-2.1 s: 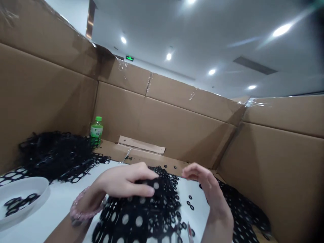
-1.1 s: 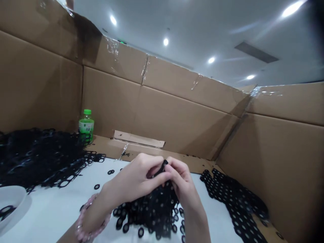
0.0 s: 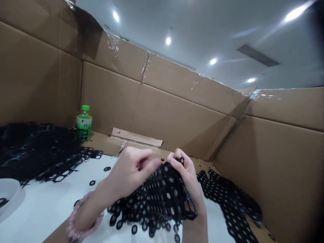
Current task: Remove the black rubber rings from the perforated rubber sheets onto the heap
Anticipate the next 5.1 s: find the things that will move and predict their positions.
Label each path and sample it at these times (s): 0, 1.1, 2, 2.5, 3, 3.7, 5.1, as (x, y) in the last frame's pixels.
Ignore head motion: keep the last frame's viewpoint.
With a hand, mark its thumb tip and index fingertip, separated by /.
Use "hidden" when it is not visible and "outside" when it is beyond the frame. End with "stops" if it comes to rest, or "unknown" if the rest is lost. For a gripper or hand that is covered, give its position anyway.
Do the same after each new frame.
black perforated rubber sheet: (167, 190) (177, 188) (157, 180) (170, 182) (166, 181) (167, 174) (172, 168)
left hand: (158, 156)/(141, 167) (154, 158)/(156, 165) (162, 157)/(150, 160) (162, 155)/(152, 162) (147, 181)/(147, 185) (161, 152)/(154, 164) (154, 152)/(149, 165)
right hand: (172, 158)/(181, 164) (182, 154)/(188, 161) (163, 162)/(165, 169) (192, 159)/(187, 167) (172, 160)/(176, 171) (189, 157)/(186, 158) (176, 168)/(178, 160)

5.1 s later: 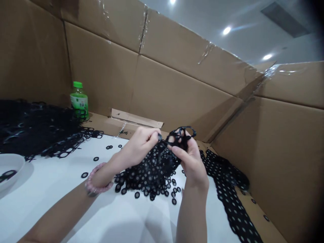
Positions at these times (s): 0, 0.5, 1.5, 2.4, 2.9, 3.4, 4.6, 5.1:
black perforated rubber sheet: (173, 145) (178, 152) (192, 155) (173, 139) (189, 152) (170, 154) (175, 158) (164, 168)
left hand: (154, 130)/(148, 142) (157, 148)/(152, 153) (153, 135)/(147, 145) (171, 146)/(166, 156) (157, 156)/(151, 160) unknown
right hand: (177, 146)/(179, 138) (189, 139)/(188, 136) (205, 142)/(209, 138) (178, 138)/(183, 135) (197, 140)/(200, 138) (179, 142)/(183, 136) (178, 150)/(178, 136) (168, 160)/(167, 145)

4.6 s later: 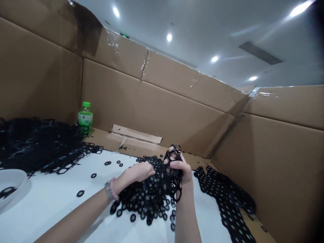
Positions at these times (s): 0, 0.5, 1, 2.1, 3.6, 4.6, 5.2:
black perforated rubber sheet: (170, 172) (160, 181) (170, 193) (166, 191) (174, 178) (185, 167) (165, 175)
right hand: (172, 164)/(173, 151) (163, 174)/(163, 159) unknown

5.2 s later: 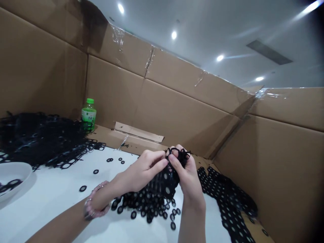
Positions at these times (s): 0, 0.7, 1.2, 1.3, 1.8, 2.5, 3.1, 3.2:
black perforated rubber sheet: (168, 174) (188, 165) (173, 168) (174, 166) (200, 163) (178, 161) (205, 164) (201, 190)
left hand: (168, 160)/(161, 170) (151, 174)/(148, 177) (170, 164)/(156, 169) (170, 164)/(159, 171) (155, 154)/(149, 163) (169, 167)/(153, 174) (158, 165)/(150, 171) (155, 171)/(148, 177)
right hand: (171, 155)/(176, 160) (195, 148)/(199, 151) (175, 150)/(177, 154) (175, 149)/(177, 155) (212, 149)/(215, 152) (182, 146)/(184, 150) (221, 156)/(220, 155) (224, 171)/(220, 172)

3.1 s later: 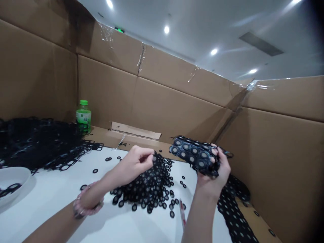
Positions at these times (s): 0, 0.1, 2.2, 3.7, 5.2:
black perforated rubber sheet: (196, 155) (193, 178) outside outside outside
left hand: (153, 160)/(145, 165) (151, 166)/(145, 172) outside outside outside
right hand: (210, 147)/(210, 146) (212, 160)/(210, 161) outside outside unknown

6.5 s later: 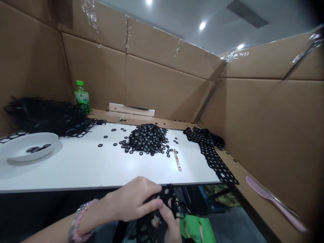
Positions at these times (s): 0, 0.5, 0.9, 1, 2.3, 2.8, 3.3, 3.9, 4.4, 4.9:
black perforated rubber sheet: (158, 213) (161, 216) (158, 221) (158, 219) (170, 211) (153, 195) (158, 204) (160, 202) (163, 202) (167, 205)
left hand: (163, 207)/(151, 209) (146, 134)/(142, 142) (155, 130)/(151, 134) (157, 135)/(151, 142) (158, 136)/(154, 143) (148, 186)/(152, 180) (154, 209)/(140, 204) (151, 130)/(144, 135) (163, 203)/(149, 194) (144, 135)/(141, 144)
right hand: (160, 204)/(163, 198) (169, 202)/(165, 224) (168, 198)/(162, 207) (167, 197)/(161, 205) (187, 187)/(181, 185) (162, 205)/(169, 194) (154, 204)/(162, 196) (167, 189)/(170, 183) (162, 194)/(171, 184) (173, 201)/(176, 192)

